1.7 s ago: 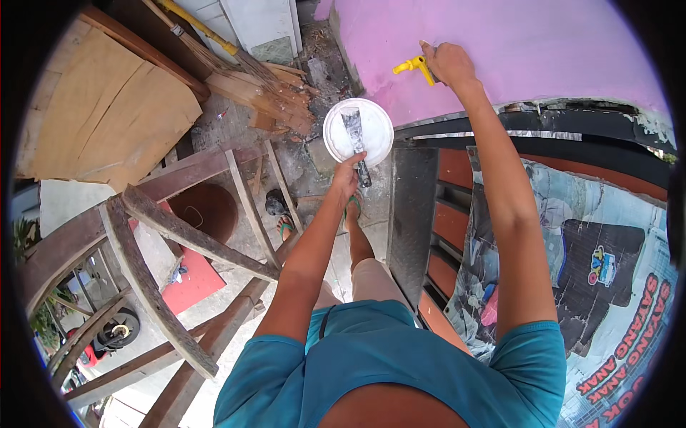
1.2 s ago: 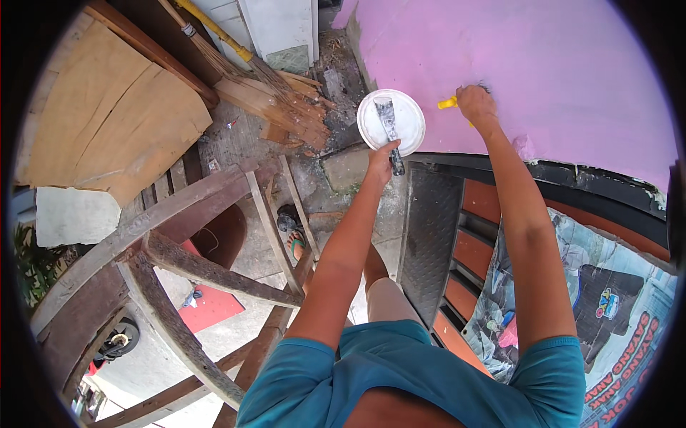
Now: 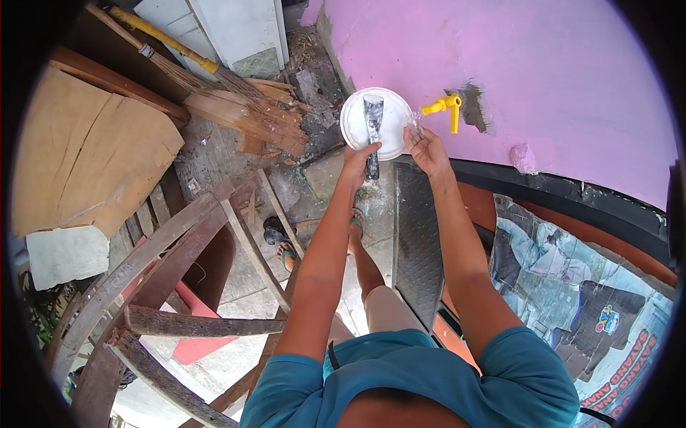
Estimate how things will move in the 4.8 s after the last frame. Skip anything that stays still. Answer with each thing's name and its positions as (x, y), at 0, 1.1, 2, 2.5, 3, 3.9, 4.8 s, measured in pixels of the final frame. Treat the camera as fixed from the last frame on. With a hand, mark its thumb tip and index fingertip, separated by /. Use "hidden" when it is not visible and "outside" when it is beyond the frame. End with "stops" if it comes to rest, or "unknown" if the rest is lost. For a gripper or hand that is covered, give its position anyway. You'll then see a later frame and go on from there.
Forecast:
putty knife with black handle: (373, 137) (376, 145) (400, 155) (390, 162) (379, 149) (405, 141) (385, 138)
left hand: (381, 144)/(374, 131) (382, 146)/(375, 137) (341, 122)/(358, 118) (338, 119)/(360, 115) (337, 124)/(354, 124) (331, 122)/(349, 118) (341, 122)/(357, 122)
right hand: (421, 121)/(411, 121) (397, 115)/(400, 123) (410, 172)/(406, 158) (402, 179)/(396, 165) (386, 167)/(380, 154) (407, 164)/(405, 148) (396, 157)/(393, 142)

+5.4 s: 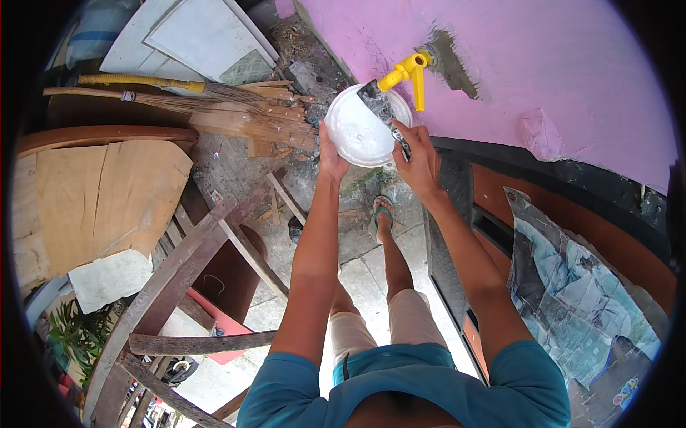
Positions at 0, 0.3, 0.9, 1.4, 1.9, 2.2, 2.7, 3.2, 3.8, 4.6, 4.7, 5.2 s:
white round plastic lid: (368, 125) (367, 123) (353, 111) (343, 100) (335, 88) (329, 87) (326, 89) (325, 93) (328, 99) (355, 115) (362, 116) (344, 114)
putty knife with black handle: (388, 120) (363, 129) (357, 143) (393, 145) (401, 123) (401, 115) (386, 110) (377, 147) (386, 136) (383, 159) (381, 155) (378, 132)
left hand: (320, 120)/(347, 113) (320, 121)/(345, 114) (307, 111)/(333, 102) (295, 104)/(321, 91) (314, 111)/(324, 93) (322, 117)/(328, 98) (329, 119)/(330, 99) (326, 124)/(326, 104) (317, 120)/(330, 105) (305, 120)/(336, 108) (314, 118)/(342, 107) (302, 127)/(324, 116)
right hand: (397, 147)/(392, 124) (377, 153)/(372, 128) (376, 164)/(364, 139) (416, 168)/(402, 145) (408, 142)/(409, 121) (405, 131)/(407, 108) (396, 133)/(396, 109) (384, 164)/(381, 146) (394, 157)/(392, 136) (399, 173)/(388, 157) (396, 170)/(387, 155) (387, 161)/(387, 145)

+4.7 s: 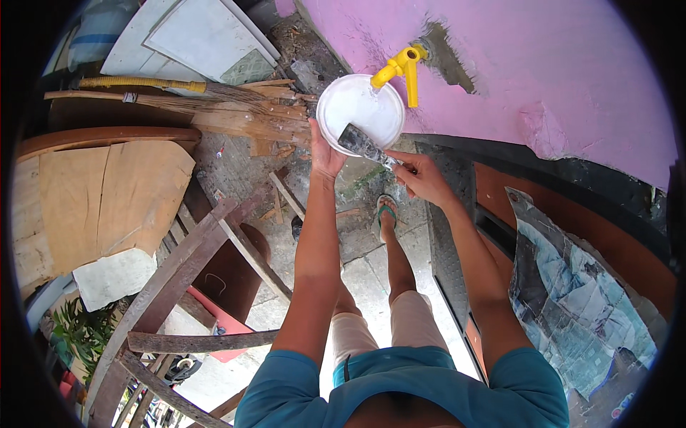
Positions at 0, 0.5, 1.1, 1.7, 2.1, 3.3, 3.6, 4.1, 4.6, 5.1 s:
white round plastic lid: (360, 114) (342, 113) (347, 130) (363, 150) (350, 150) (350, 147) (347, 149) (347, 137) stops
putty knife with black handle: (378, 154) (376, 130) (362, 98) (378, 101) hidden (380, 106) (374, 98) (371, 93) (365, 93) (379, 101)
left hand: (311, 117)/(339, 105) (300, 127)/(322, 115) (307, 132)/(327, 122) (322, 127)/(337, 129) (326, 112)/(333, 123) (327, 109)/(334, 117) (326, 111)/(333, 117) (333, 102)/(329, 105) (323, 110)/(321, 118) (306, 112)/(317, 116)
right hand: (394, 169)/(385, 154) (384, 160)/(385, 143) (360, 93)/(351, 101) (369, 114)/(384, 103) (357, 109)/(383, 97) (363, 111)/(365, 111) (358, 104)/(365, 113) (355, 106)/(373, 106) (346, 103)/(362, 98) (366, 110)/(375, 104)

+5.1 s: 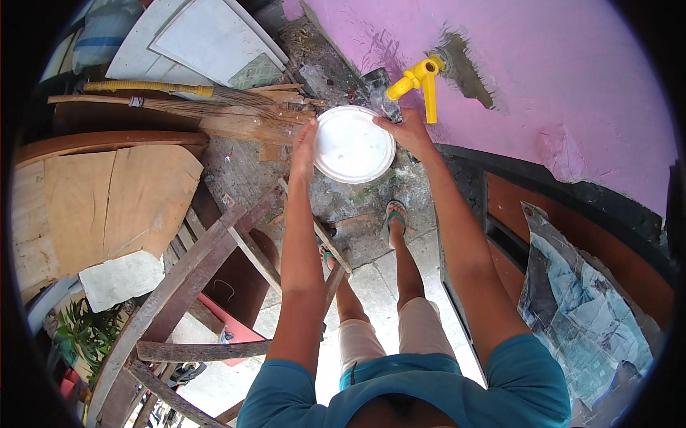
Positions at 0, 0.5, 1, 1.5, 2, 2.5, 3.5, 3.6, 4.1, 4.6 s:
white round plastic lid: (354, 144) (384, 148) (367, 150) (361, 149) (359, 160) (358, 143) (371, 116) (371, 116) (367, 122) (363, 115)
putty knife with black handle: (389, 108) (415, 119) (414, 124) (393, 138) (378, 143) (394, 118) (408, 127) stops
left hand: (315, 120)/(325, 123) (373, 120)/(368, 131) (328, 119)/(336, 125) (320, 121)/(342, 126) (338, 123)/(350, 137) (342, 110)/(348, 120) (359, 113)/(345, 97) (384, 113)/(372, 90) (362, 111)/(352, 91) (389, 115)/(381, 88)
right hand: (376, 118)/(385, 111) (395, 124)/(399, 126) (393, 124)/(394, 123) (407, 152)/(396, 133) (396, 150)/(379, 132) (387, 132)/(400, 118) (393, 125)/(397, 114) (399, 125)/(402, 115) (392, 129)/(394, 118) (397, 128)/(397, 121)

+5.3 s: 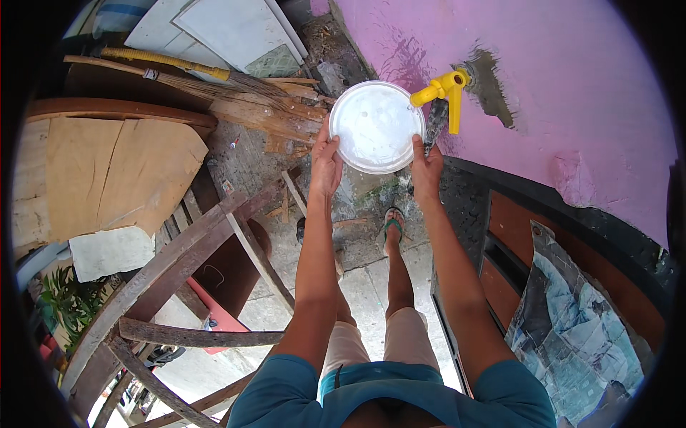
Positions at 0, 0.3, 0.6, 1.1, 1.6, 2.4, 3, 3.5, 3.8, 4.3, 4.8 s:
white round plastic lid: (376, 126) (372, 128) (374, 130) (372, 110) (359, 105) (349, 108) (323, 110) (340, 113) (345, 116) (350, 122) (351, 136)
putty knife with black handle: (429, 141) (424, 141) (424, 146) (418, 135) (409, 125) (392, 136) (404, 142) (397, 137) (397, 136) (402, 139) (394, 123)
left hand: (334, 132)/(332, 116) (333, 135)/(332, 124) (336, 130)/(337, 123) (341, 130)/(342, 124) (325, 130)/(334, 119) (325, 133)/(338, 119) (307, 135)/(318, 118) (324, 141)/(328, 124) (333, 150)/(336, 130) (338, 155)/(340, 135) (328, 138)/(325, 136)
right hand: (414, 135)/(415, 130) (407, 137)/(409, 131) (410, 142)/(411, 136) (404, 129)/(408, 122) (394, 123)/(397, 115) (374, 133)/(383, 121) (396, 136)/(405, 127) (373, 142)/(387, 124) (377, 131)/(382, 129) (379, 132)/(383, 129) (386, 110)/(386, 106)

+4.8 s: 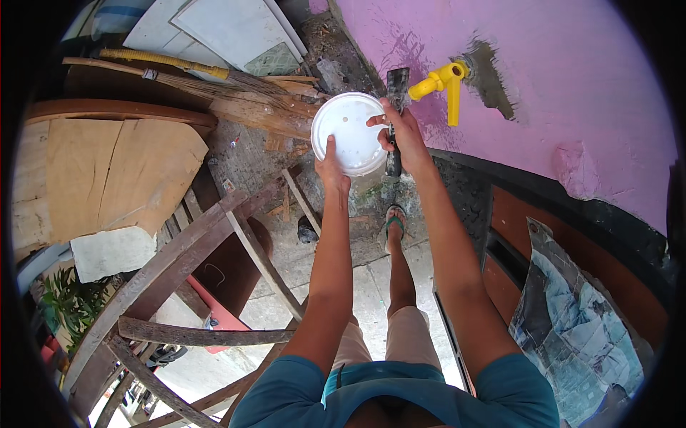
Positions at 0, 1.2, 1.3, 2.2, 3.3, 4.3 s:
white round plastic lid: (352, 134) (375, 131) (371, 129) (370, 133) (376, 147) (372, 144)
putty knife with black handle: (394, 120) (374, 148) (377, 149) (373, 157) (393, 141) (394, 147)
left hand: (328, 136)/(326, 134) (321, 109)/(353, 107) (316, 112)/(349, 108) (325, 131)/(350, 124) (335, 142)/(356, 132) (322, 131)/(352, 124)
right hand: (386, 107)/(387, 103) (378, 154)/(365, 130) (383, 158)/(370, 134) (372, 157)/(372, 133) (388, 148)/(396, 117) (400, 153)/(400, 124)

